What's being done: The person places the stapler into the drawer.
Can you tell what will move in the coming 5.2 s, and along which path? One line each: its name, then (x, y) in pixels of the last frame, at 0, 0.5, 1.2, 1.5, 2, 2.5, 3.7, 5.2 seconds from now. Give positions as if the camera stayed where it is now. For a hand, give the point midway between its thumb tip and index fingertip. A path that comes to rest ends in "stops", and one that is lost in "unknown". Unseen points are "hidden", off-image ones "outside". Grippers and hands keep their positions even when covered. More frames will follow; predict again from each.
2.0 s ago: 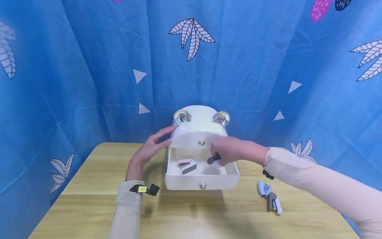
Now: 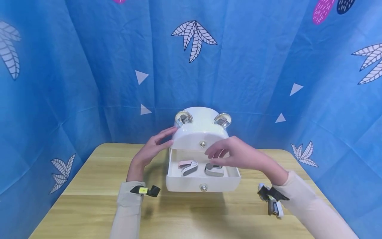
white rectangular drawer: (203, 175) (203, 175) (203, 175) (203, 172) (202, 162) (201, 159) stops
right hand: (206, 162) (204, 204) (199, 196) (198, 190) (195, 174) (195, 165) (195, 164) (194, 174)

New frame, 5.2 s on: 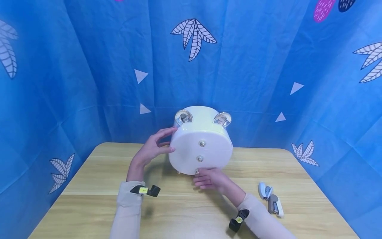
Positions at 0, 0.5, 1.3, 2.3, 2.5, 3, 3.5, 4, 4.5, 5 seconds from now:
white curved drawer: (198, 170) (198, 170) (200, 180) (200, 184) stops
light blue stapler: (264, 191) (264, 191) (264, 191) (264, 191) (264, 191) (264, 191) (263, 190) (257, 189) (240, 168) (223, 178)
right hand: (194, 174) (194, 175) (196, 195) (206, 207) (224, 185) (261, 184) (261, 189) (252, 183) (234, 168) (218, 178)

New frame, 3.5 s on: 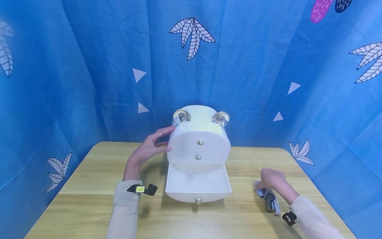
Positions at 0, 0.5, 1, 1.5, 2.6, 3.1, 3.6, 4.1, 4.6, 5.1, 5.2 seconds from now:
light blue stapler: (260, 189) (255, 187) (238, 167) (221, 177) (190, 184) stops
gray and white stapler: (272, 204) (272, 204) (272, 204) (272, 204) (272, 204) (272, 204) (272, 204) (262, 195) (254, 191) (240, 170) (235, 170)
right hand: (259, 188) (250, 182) (232, 167) (216, 177) (218, 174) (247, 177) (271, 196) (259, 197) (249, 194) (235, 172) (230, 172)

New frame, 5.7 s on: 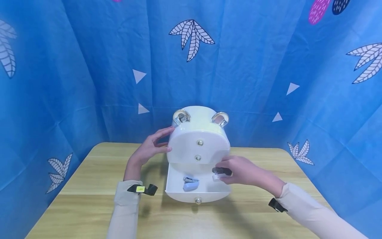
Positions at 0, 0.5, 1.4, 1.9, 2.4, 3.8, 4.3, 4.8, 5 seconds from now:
white curved drawer: (198, 183) (198, 183) (198, 183) (198, 183) (198, 183) (199, 181) (197, 177) (197, 175) (197, 173)
gray and white stapler: (221, 173) (218, 176) (201, 181) stops
right hand: (216, 175) (216, 180) (214, 179) (206, 183) (201, 212) (193, 201) (190, 192) (190, 186) (190, 184)

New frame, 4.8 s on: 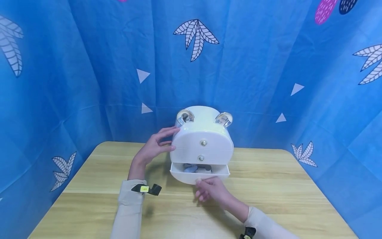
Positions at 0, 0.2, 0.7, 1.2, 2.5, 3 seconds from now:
left hand: (175, 138) (174, 138) (175, 138) (176, 139) (181, 132) (181, 132)
right hand: (193, 186) (193, 183) (193, 179) stops

